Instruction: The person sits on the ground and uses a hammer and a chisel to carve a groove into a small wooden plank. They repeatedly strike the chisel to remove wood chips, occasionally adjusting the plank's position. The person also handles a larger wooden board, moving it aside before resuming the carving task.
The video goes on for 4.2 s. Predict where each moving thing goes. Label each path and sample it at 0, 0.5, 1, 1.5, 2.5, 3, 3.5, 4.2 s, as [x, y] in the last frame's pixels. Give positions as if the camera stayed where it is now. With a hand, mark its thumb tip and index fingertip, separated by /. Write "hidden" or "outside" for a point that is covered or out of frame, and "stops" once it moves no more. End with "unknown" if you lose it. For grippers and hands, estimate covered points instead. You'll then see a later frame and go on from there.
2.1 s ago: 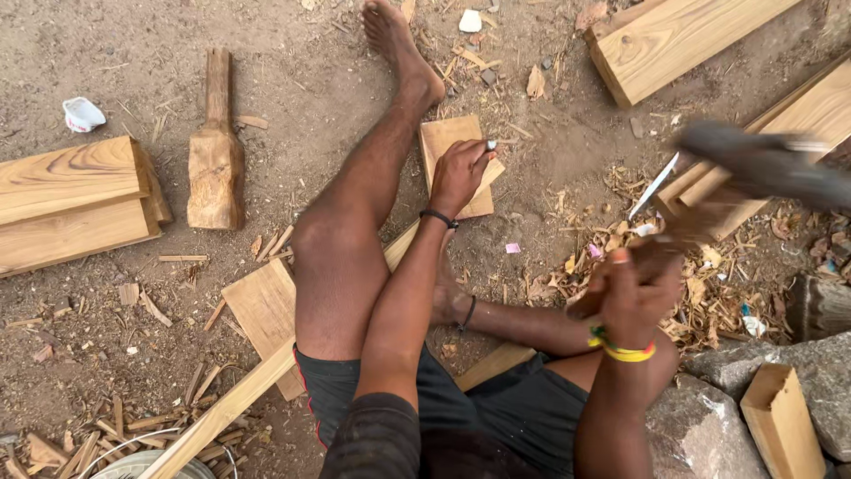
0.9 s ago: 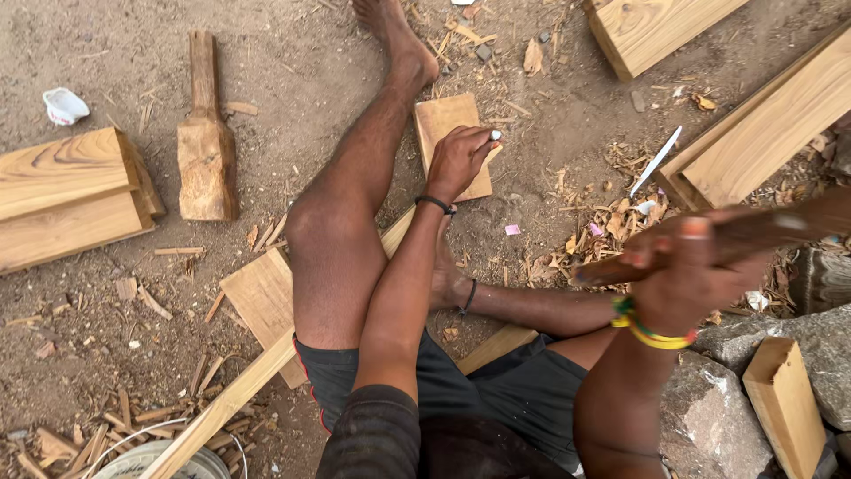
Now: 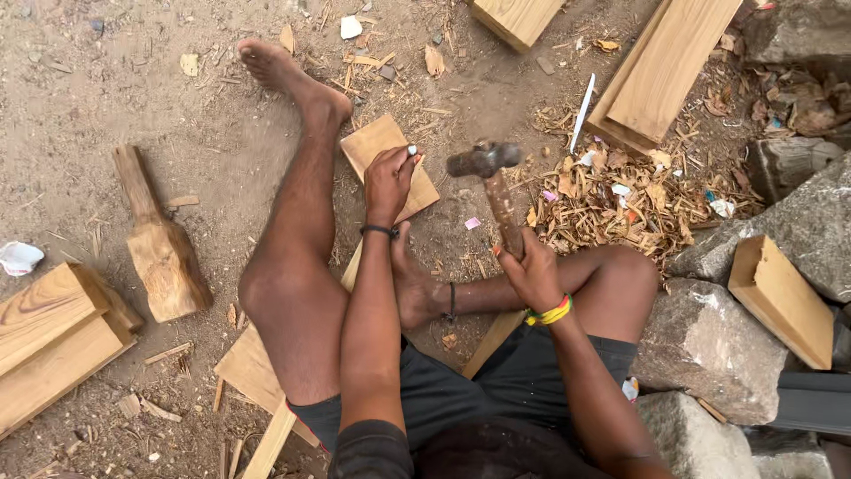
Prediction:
hammer with wooden handle: [497, 193] [686, 195] [481, 158] [572, 135] [570, 136] [575, 120] [523, 145] [465, 167]
metal chisel: [410, 154] [430, 139] [433, 148] [412, 147] [415, 155] [418, 150] [416, 147] [417, 154]
left hand: [419, 155]/[420, 148] [438, 145]/[436, 138] [433, 151]/[435, 139] [415, 152]/[414, 145] [416, 159]/[415, 150] [421, 155]/[420, 148] [422, 153]/[420, 146] [423, 161]/[422, 150]
right hand: [502, 247]/[511, 240] [639, 189]/[644, 188] [503, 209]/[517, 198] [528, 201]/[539, 196] [528, 212]/[539, 208] [527, 187]/[532, 191] [505, 215]/[514, 212] [487, 213]/[501, 203]

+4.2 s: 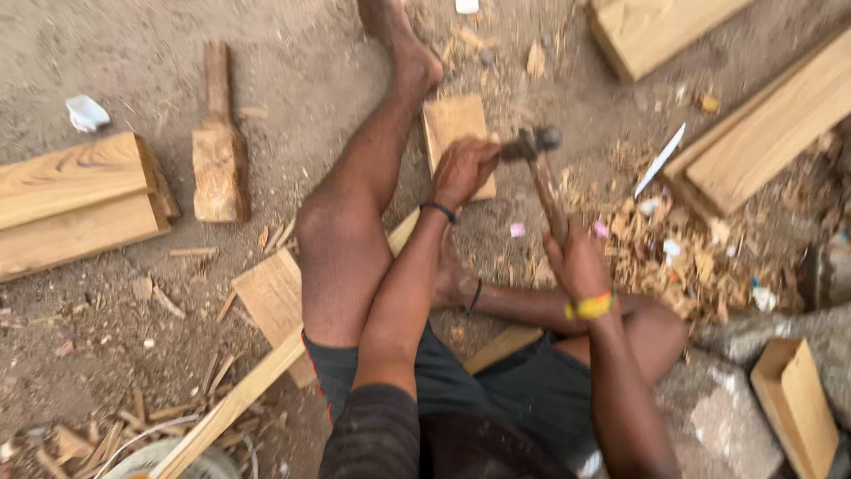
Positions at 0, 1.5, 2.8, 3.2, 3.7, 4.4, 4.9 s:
hammer with wooden handle: [541, 180] [677, 182] [791, 282] [544, 172] [688, 179] [538, 185] [778, 267]
metal chisel: [496, 154] [487, 150] [490, 157] [497, 149] [478, 146] [483, 150] [485, 151]
left hand: [501, 163]/[502, 152] [490, 153]/[490, 143] [492, 161]/[492, 154] [501, 159]/[501, 150] [480, 151]/[480, 142] [480, 153]/[481, 144] [487, 155]/[488, 146]
right hand: [550, 230]/[566, 225] [603, 237]/[611, 234] [765, 267]/[754, 255] [548, 232]/[566, 227] [610, 232]/[616, 228] [531, 244]/[546, 243] [731, 255]/[731, 243]

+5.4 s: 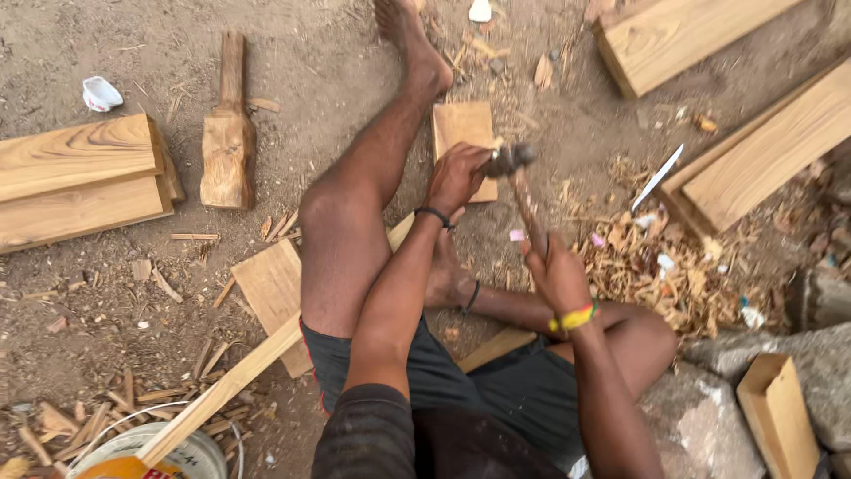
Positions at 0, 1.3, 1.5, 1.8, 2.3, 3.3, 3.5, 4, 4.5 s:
hammer with wooden handle: [521, 193] [537, 250] [577, 232] [630, 230] [793, 308] [776, 267] [767, 258] [535, 197] [744, 177]
metal chisel: [483, 166] [498, 151] [464, 141] [469, 143] [481, 144] [480, 148] [480, 149] [482, 156] [481, 143]
left hand: [493, 163]/[495, 152] [497, 161]/[497, 150] [467, 146]/[468, 140] [477, 142]/[476, 136] [482, 150]/[483, 141] [484, 152]/[484, 144] [482, 156]/[482, 148] [486, 160]/[486, 150] [484, 150]/[481, 143]
right hand: [529, 246]/[547, 243] [522, 292]/[527, 298] [552, 286]/[557, 285] [563, 294]/[572, 299] [732, 280]/[759, 274] [690, 258]/[707, 248] [701, 243]/[708, 236] [530, 266]/[547, 264] [622, 250]/[636, 248]

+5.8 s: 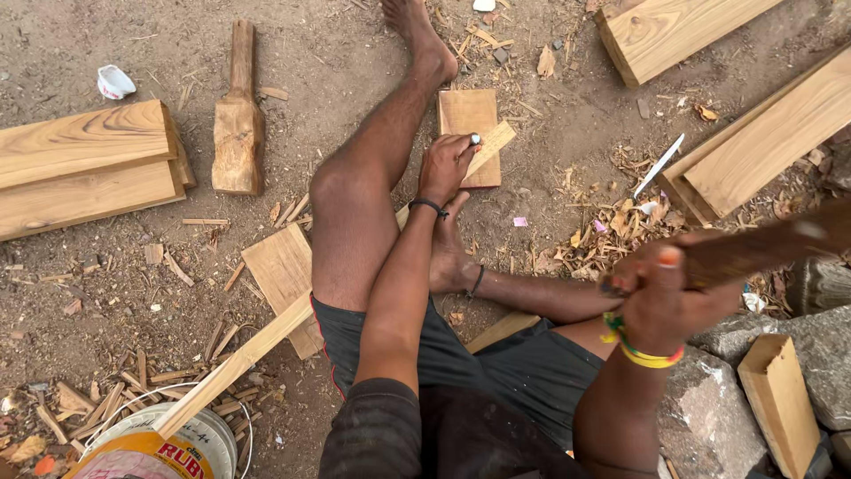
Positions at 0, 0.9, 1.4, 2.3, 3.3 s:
hammer with wooden handle: [765, 246] [734, 170] [512, 178] [593, 169] [708, 204]
right hand: [674, 251]/[685, 239] [603, 245]/[619, 233] [528, 241]/[548, 235] [555, 240]/[574, 236] [611, 235]/[625, 225]

